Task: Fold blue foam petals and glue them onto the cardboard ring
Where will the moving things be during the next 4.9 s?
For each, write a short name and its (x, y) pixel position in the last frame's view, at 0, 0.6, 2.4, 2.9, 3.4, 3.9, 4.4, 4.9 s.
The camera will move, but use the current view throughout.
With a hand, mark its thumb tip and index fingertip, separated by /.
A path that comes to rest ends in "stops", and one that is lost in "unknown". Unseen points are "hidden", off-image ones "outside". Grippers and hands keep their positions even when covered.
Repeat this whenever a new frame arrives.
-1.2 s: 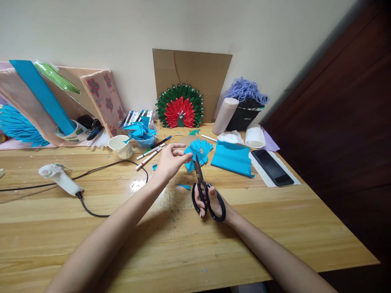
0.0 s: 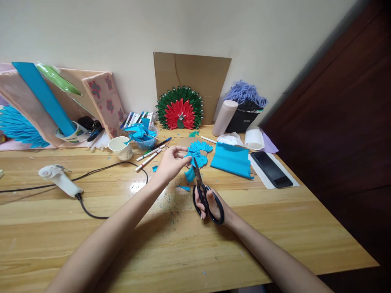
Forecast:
black-handled scissors: (203, 191) (203, 191) (208, 199) (207, 182) (211, 180) (216, 177) (212, 177) (217, 161)
small blue foam piece: (190, 172) (189, 173) hidden (187, 176) (190, 179) (193, 181) (194, 155) (196, 158)
left hand: (191, 158)/(189, 151) (194, 160)/(191, 153) (179, 152)/(182, 163) unknown
right hand: (209, 191)/(196, 200) (209, 190)/(196, 199) (206, 181)/(200, 194) (207, 178)/(201, 188) unknown

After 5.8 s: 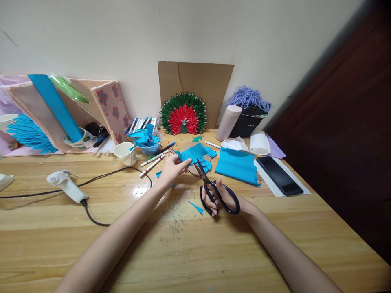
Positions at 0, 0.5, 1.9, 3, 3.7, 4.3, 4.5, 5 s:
small blue foam piece: (192, 154) (194, 160) (194, 164) (194, 166) (194, 165) (192, 161) (192, 157) (192, 162)
left hand: (196, 159)/(187, 164) (195, 164)/(186, 170) (195, 166)/(186, 172) (198, 169)/(190, 173) (201, 168)/(195, 172) (199, 167)/(193, 170) (195, 162)/(192, 165) (195, 160)/(190, 162)
right hand: (219, 179)/(205, 199) (218, 181)/(206, 202) (220, 184)/(205, 202) (218, 187)/(202, 201) (218, 186)/(199, 199) (211, 188)/(201, 198) (211, 187)/(202, 197) (219, 187)/(200, 200)

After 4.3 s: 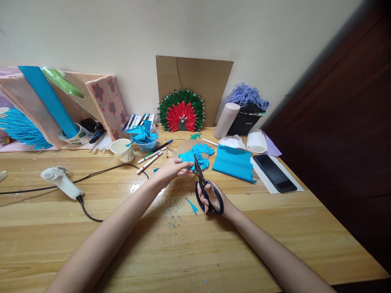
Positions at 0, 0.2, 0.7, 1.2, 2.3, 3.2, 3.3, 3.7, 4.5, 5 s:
small blue foam piece: (189, 158) (190, 154) (189, 159) (188, 162) (188, 169) (187, 171) (189, 173) (188, 172) (188, 176) (189, 177)
left hand: (197, 164)/(190, 167) (192, 159)/(189, 162) (192, 157)/(187, 159) (191, 156)/(187, 159) (195, 160)/(190, 161) (193, 157)/(189, 160) (196, 160)/(190, 162) (197, 160)/(191, 163) (196, 164)/(191, 166) (179, 165)/(176, 163)
right hand: (207, 184)/(198, 194) (208, 184)/(198, 194) (215, 183)/(197, 197) (208, 186)/(199, 196) (213, 185)/(196, 198) (211, 187)/(196, 198) (212, 186)/(196, 199) (206, 187)/(197, 197) (204, 188)/(197, 197) (216, 177)/(202, 188)

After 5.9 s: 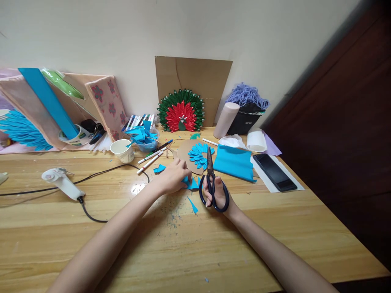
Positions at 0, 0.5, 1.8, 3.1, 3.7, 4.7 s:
black-handled scissors: (211, 182) (213, 180) (203, 189) stops
small blue foam piece: (191, 183) (194, 165) (186, 152) (185, 156) (185, 156) (190, 157)
left hand: (188, 185)/(190, 181) (196, 159)/(195, 162) (190, 153)/(182, 158) (196, 160)/(186, 158) (197, 160)/(189, 159) (195, 156)/(190, 159)
right hand: (218, 176)/(204, 187) (223, 174)/(202, 183) (215, 185)/(193, 198) (216, 186)/(198, 197) (208, 188)/(199, 196) (205, 189)/(199, 195)

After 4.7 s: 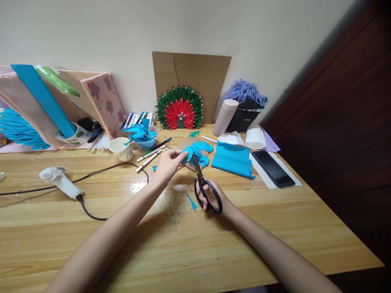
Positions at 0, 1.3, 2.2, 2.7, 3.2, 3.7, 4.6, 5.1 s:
small blue foam piece: (188, 154) (184, 159) (188, 160) (190, 162) (189, 164) (190, 167) (188, 179) (186, 178)
left hand: (193, 153)/(188, 157) (185, 147)/(186, 155) (191, 150)/(188, 158) (191, 156)/(188, 162) (191, 156)/(188, 161) (193, 158)/(189, 164) (181, 183)/(183, 176) (181, 183)/(181, 182)
right hand: (204, 186)/(197, 192) (207, 189)/(195, 197) (205, 186)/(197, 194) (210, 185)/(195, 194) (207, 186)/(196, 193) (205, 185)/(197, 194) (211, 176)/(201, 188) (212, 177)/(200, 188)

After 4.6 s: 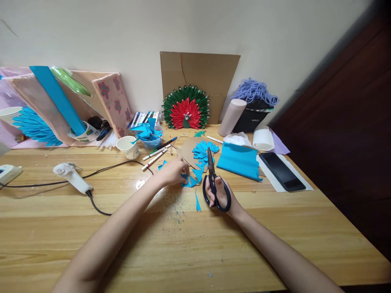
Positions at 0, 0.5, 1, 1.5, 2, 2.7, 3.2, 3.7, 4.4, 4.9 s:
black-handled scissors: (213, 181) (213, 182) (220, 174) (222, 173) (206, 187) (207, 188) (207, 186) stops
small blue foam piece: (193, 179) (192, 178) (206, 171) (208, 167) (191, 147) (192, 151) (190, 150) (193, 152) stops
left hand: (186, 182)/(188, 175) (186, 182)/(186, 182) (210, 173)/(203, 166) (213, 170)/(206, 172) (196, 150)/(190, 154) (199, 155)/(191, 159) (197, 149)/(191, 156) (202, 155)/(194, 159) (204, 158)/(196, 162) (203, 159)/(196, 162)
right hand: (217, 176)/(206, 188) (218, 177)/(206, 188) (208, 172)/(211, 179) (211, 171)/(211, 177) (217, 185)/(198, 196) (215, 186)/(200, 196) (211, 186)/(202, 195) (217, 184)/(201, 194) (217, 184)/(200, 193) (213, 184)/(202, 192)

